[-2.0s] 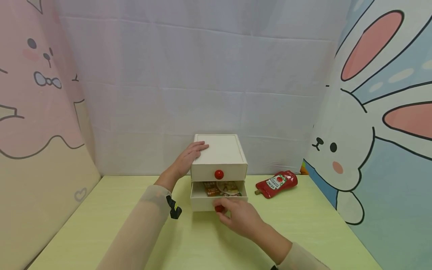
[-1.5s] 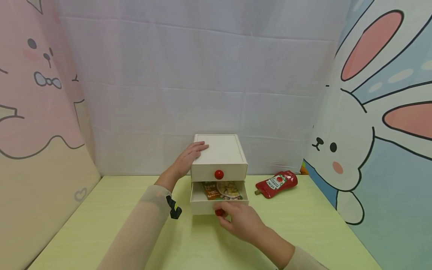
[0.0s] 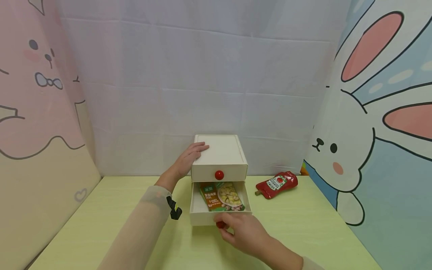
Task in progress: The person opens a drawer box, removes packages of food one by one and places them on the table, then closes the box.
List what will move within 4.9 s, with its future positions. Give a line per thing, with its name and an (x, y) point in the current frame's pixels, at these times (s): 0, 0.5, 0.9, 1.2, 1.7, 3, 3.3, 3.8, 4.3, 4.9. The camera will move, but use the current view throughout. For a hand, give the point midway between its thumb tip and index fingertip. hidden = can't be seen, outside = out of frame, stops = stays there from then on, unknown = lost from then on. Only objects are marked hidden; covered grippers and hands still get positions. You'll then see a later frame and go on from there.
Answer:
green and orange food packet: (222, 197) (222, 197) (222, 197) (222, 197) (222, 197) (222, 197) (222, 197) (219, 209) (218, 209) (214, 201)
right hand: (216, 227) (217, 232) (217, 237) (218, 240) (217, 246) (217, 211) (215, 211) (213, 215) (214, 213) (217, 212)

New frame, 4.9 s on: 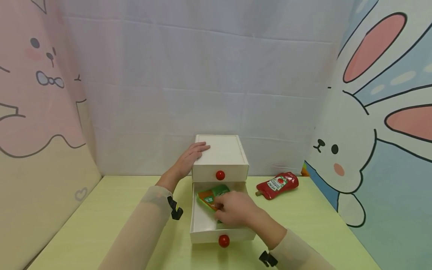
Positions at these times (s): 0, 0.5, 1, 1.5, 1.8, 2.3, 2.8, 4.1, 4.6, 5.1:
green and orange food packet: (217, 201) (220, 199) (241, 194) (280, 182) (299, 187) (316, 205) (315, 206) (319, 209) stops
right hand: (218, 213) (229, 203) (250, 194) (288, 183) (305, 184) (315, 198) (312, 210) (275, 199) (254, 209) (238, 230)

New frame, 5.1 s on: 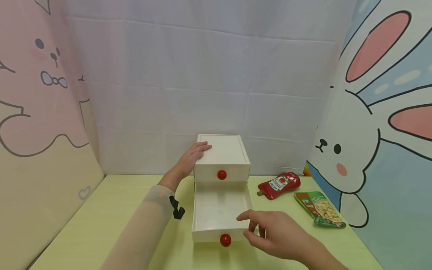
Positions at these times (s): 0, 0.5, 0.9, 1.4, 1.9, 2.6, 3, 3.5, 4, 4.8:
white drawer with red knob: (223, 216) (223, 216) (223, 216) (224, 216) (224, 214) (223, 211) (222, 208) (222, 205) (222, 200) (221, 197)
right hand: (239, 229) (225, 249) (223, 251) (219, 247) (220, 242) (218, 234) (217, 228) (217, 221) (217, 214) (217, 203)

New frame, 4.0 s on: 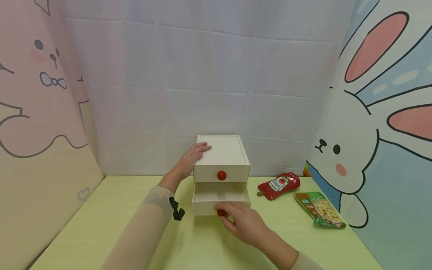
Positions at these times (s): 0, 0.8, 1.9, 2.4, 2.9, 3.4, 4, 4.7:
white drawer with red knob: (221, 201) (221, 197) (221, 190) stops
right hand: (217, 215) (217, 204) (217, 195) (217, 194) (216, 198) (217, 209) stops

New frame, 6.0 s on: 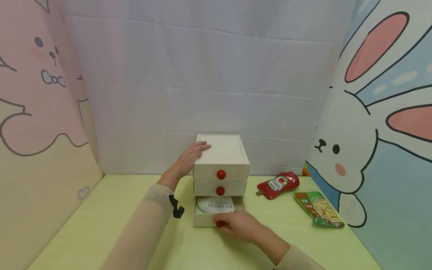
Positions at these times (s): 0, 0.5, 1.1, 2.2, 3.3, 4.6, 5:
white drawer with red knob: (219, 213) (219, 214) (220, 218) (220, 225) (221, 230) stops
right hand: (217, 228) (217, 229) (218, 236) (216, 253) (215, 267) (222, 231) (226, 227)

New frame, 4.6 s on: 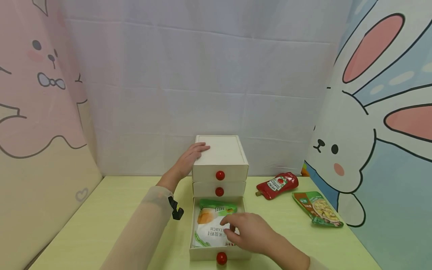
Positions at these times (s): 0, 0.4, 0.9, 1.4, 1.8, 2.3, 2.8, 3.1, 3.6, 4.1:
white and green corn starch bag: (216, 224) (216, 224) (216, 225) (216, 222) (216, 220) (218, 224) (252, 209) (270, 201) (280, 200) (276, 210)
right hand: (221, 232) (226, 227) (230, 234) (228, 224) (226, 215) (231, 209) (263, 194) (283, 185) (293, 192) (281, 213)

